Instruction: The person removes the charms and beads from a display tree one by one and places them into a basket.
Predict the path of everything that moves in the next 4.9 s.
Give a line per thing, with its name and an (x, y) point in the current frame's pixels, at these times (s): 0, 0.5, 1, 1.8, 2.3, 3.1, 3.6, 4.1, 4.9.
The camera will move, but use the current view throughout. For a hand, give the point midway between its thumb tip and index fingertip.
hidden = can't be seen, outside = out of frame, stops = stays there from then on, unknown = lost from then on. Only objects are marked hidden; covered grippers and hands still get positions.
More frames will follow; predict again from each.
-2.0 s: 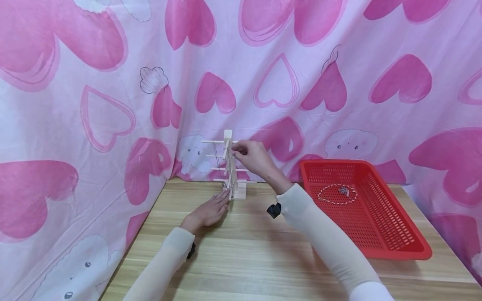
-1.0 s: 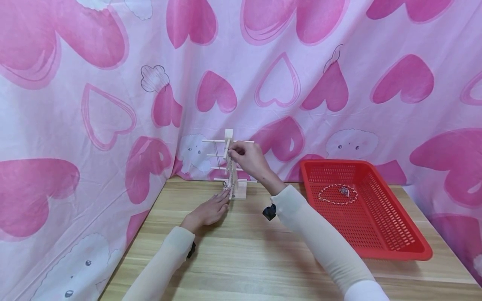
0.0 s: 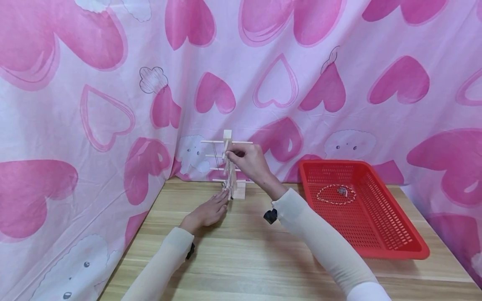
silver chain necklace with small charm: (230, 176) (230, 179) (231, 184) (237, 179) (247, 173) (266, 166) (279, 163) (293, 160) (315, 156)
right hand: (226, 153) (227, 158) (226, 160) (235, 152) (247, 146) (268, 137) (282, 132) (300, 128) (325, 125)

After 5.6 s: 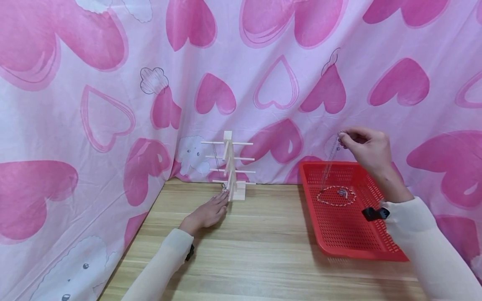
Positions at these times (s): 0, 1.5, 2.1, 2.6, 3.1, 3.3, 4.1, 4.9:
silver chain necklace with small charm: (330, 164) (330, 196) (324, 206) stops
right hand: (342, 133) (339, 179) (328, 193) (327, 198) (325, 205) (324, 204) (313, 188) (267, 182)

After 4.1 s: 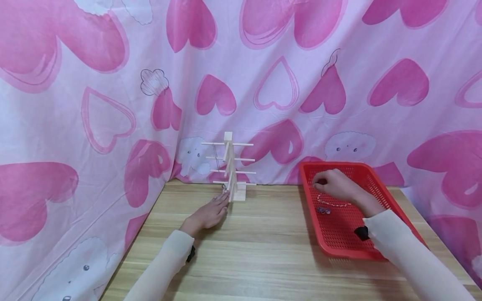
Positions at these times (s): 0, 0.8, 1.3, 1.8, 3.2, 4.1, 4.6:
right hand: (313, 189) (268, 183) (250, 189) (238, 196) (235, 205) stops

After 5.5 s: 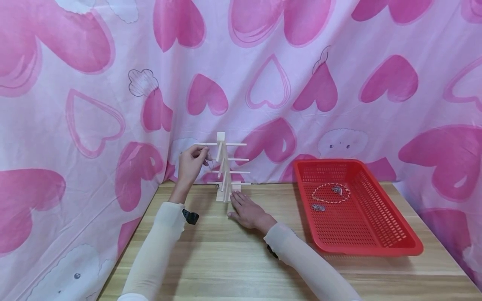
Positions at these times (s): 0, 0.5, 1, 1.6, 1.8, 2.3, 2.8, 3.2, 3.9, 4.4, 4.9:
thin chain necklace with curved pendant: (212, 168) (212, 168) (211, 168) (204, 169) (199, 169) (190, 171) (190, 172) (189, 174) (194, 177) (203, 174) (211, 179)
left hand: (209, 149) (208, 148) (206, 146) (195, 142) (191, 141) (184, 143) (182, 145) (181, 145) (188, 145) (194, 145) (206, 147)

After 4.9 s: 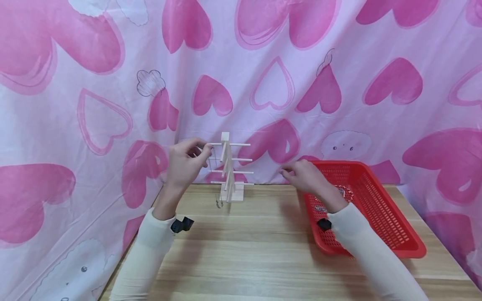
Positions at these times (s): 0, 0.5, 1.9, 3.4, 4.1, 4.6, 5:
thin chain necklace with curved pendant: (215, 178) (238, 178) (282, 171) (341, 182) (346, 200) (355, 210) (354, 215)
left hand: (211, 147) (235, 146) (291, 138) (358, 149) (371, 168) (381, 182) (378, 192)
right hand: (281, 175) (302, 178) (357, 186) (381, 200) stops

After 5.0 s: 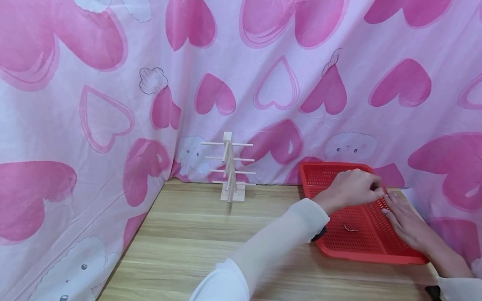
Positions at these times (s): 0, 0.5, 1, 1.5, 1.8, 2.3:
thin chain necklace with curved pendant: (359, 219) (354, 222) (352, 225) (352, 228) (351, 228) hidden
left hand: (384, 196) (372, 204) (365, 215) (359, 222) (358, 222) unknown

